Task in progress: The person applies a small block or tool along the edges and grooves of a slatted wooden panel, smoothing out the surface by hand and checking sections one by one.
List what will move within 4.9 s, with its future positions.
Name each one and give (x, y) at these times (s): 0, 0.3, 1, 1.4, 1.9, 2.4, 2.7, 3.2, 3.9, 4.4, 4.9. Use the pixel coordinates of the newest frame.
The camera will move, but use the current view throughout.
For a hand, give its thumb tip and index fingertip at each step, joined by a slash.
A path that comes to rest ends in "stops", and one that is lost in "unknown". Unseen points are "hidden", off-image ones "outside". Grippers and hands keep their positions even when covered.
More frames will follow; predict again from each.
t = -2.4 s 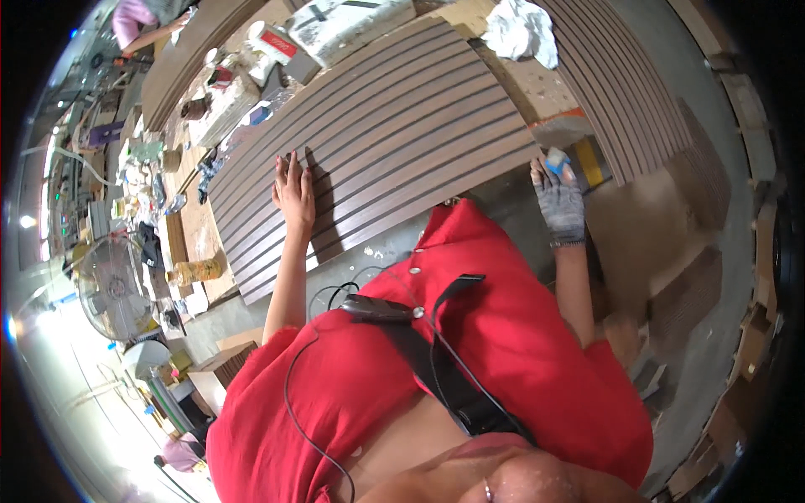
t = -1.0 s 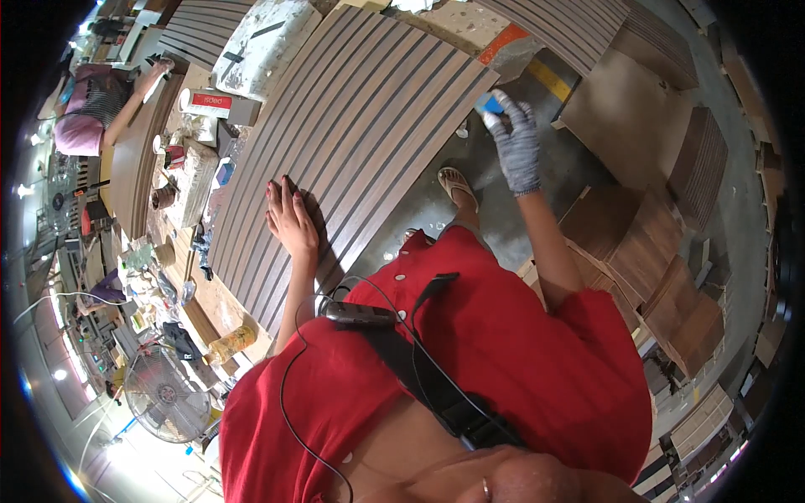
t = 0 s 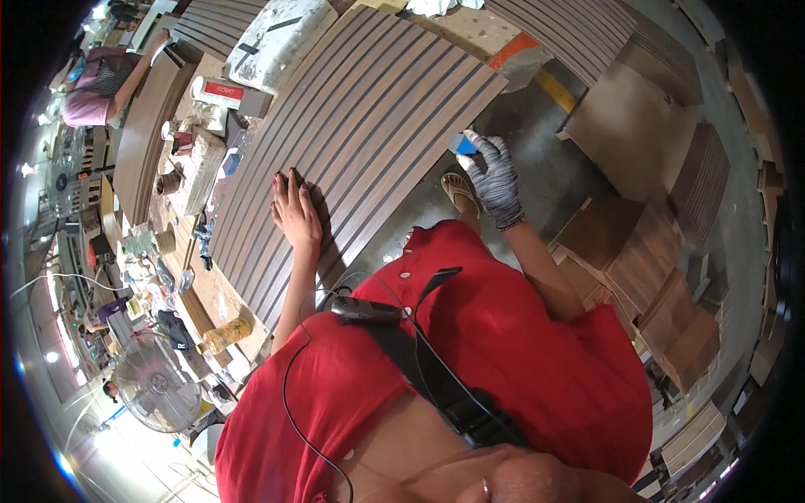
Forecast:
small blue sanding block: (464, 145) (469, 139) (422, 188) (471, 134) (411, 206) (394, 221) (354, 268) (323, 305) (300, 333) (309, 318) (312, 314)
slatted wooden panel: (342, 148) (343, 152) (328, 166) (331, 168) (335, 171) (322, 194) (316, 213) (301, 234) (292, 214) (286, 219) (301, 213)
right hand: (464, 155)/(468, 131) (468, 152)/(474, 128) (423, 198)/(427, 174) (464, 140)/(473, 119) (408, 217)/(411, 192) (392, 231)/(392, 211) (357, 275)/(350, 259) (327, 310)/(317, 298) (306, 338)/(293, 325) (315, 323)/(300, 313) (316, 320)/(305, 307)

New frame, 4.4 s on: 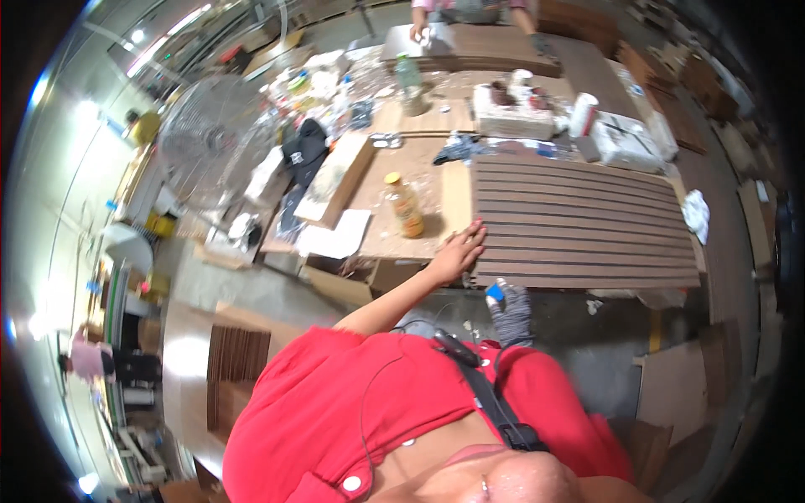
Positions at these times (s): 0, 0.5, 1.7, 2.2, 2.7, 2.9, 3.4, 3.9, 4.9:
small blue sanding block: (496, 292) (507, 291) (555, 291) (584, 291) (609, 293) (592, 291) (609, 291) (659, 292) (689, 275)
slatted wooden panel: (589, 224) (594, 232) (583, 239) (580, 242) (582, 243) (585, 238) (587, 240) (591, 238) (592, 229)
right hand: (489, 300)/(499, 280) (501, 299)/(513, 281) (548, 296)/(562, 281) (576, 294)/(590, 282) (604, 296)/(617, 285) (585, 296)/(600, 284) (603, 295)/(617, 284) (654, 292)/(665, 286) (689, 276)/(695, 271)

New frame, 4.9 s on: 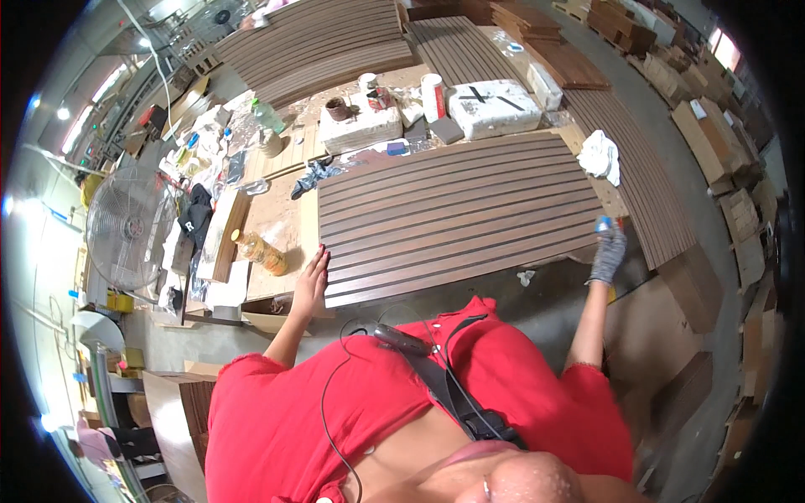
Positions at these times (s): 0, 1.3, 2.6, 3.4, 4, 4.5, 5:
small blue sanding block: (604, 225) (402, 201) (350, 200) (353, 199) (351, 196) stops
slatted wooden panel: (459, 214) (422, 207) stops
smartphone in clear plastic bag: (197, 287) (197, 287) (197, 287) (202, 272) stops
left hand: (323, 273)/(326, 253) (274, 300)/(276, 280) (204, 293)/(196, 282) (203, 280)/(204, 287) (218, 285)/(199, 280) (215, 286)/(192, 282) (218, 289)/(199, 282)
right hand: (603, 227)/(611, 219) (407, 194)/(403, 202) (350, 202)/(353, 203) (353, 202)/(356, 202) (353, 199)/(354, 198) (343, 197)/(347, 196) (346, 197)/(348, 196)

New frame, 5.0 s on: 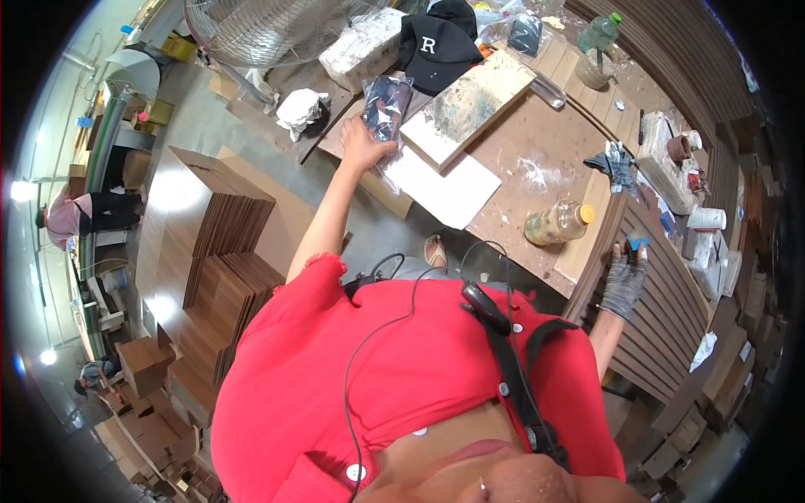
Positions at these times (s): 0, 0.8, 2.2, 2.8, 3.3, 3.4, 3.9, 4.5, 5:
left hand: (392, 146)/(362, 113) (367, 141)/(364, 124) (374, 129)/(355, 126) (388, 124)/(368, 138) (368, 110)/(356, 128) (366, 110)/(357, 128) (363, 111)/(352, 125) (357, 115)/(354, 126) (361, 120)/(363, 105)

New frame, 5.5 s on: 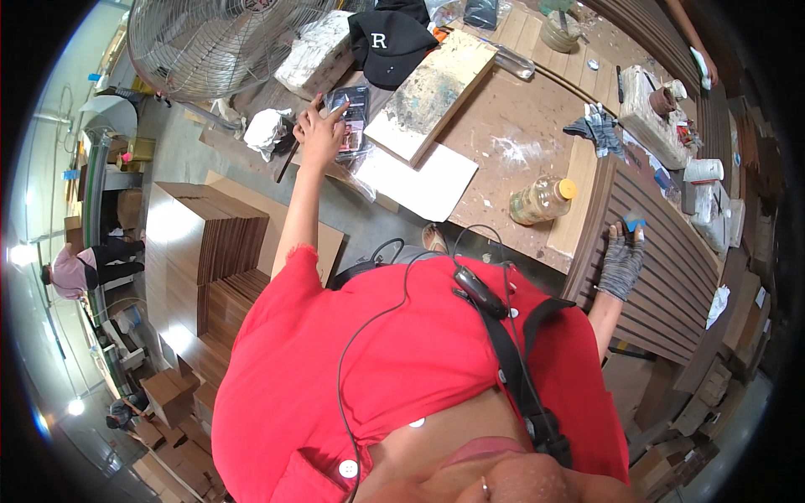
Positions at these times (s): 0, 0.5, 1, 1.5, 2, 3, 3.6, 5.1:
left hand: (338, 124)/(347, 106) (323, 143)/(332, 119) (329, 139)/(343, 126) (323, 139)/(339, 126) (322, 137)/(338, 125) (327, 144)/(339, 135) (326, 140)/(338, 130) (330, 145)/(340, 134)

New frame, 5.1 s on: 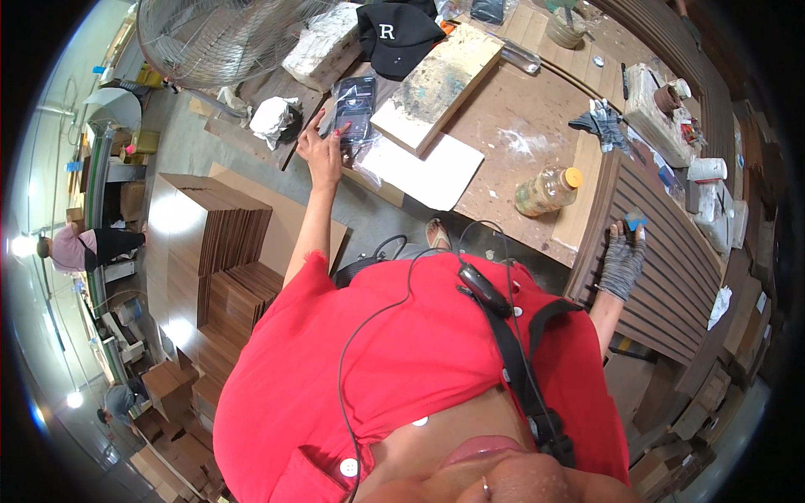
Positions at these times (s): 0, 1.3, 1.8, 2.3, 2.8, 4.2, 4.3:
small blue sanding block: (636, 223) (655, 289) (653, 267) (641, 252) (580, 282) (588, 258) (584, 268)
slatted wooden panel: (659, 262) (659, 262) (659, 262) (650, 269) (648, 271) (640, 264) hidden
left hand: (336, 134)/(346, 123) (553, 290)/(548, 299) (562, 303)/(554, 299) (565, 304)/(565, 295) (563, 306)/(570, 292) (558, 308)/(568, 297) unknown
right hand: (639, 231)/(633, 222) (661, 295)/(653, 279) (658, 272)/(651, 261) (645, 256)/(635, 247) (582, 289)/(578, 272) (591, 263)/(583, 246) (588, 273)/(580, 257)

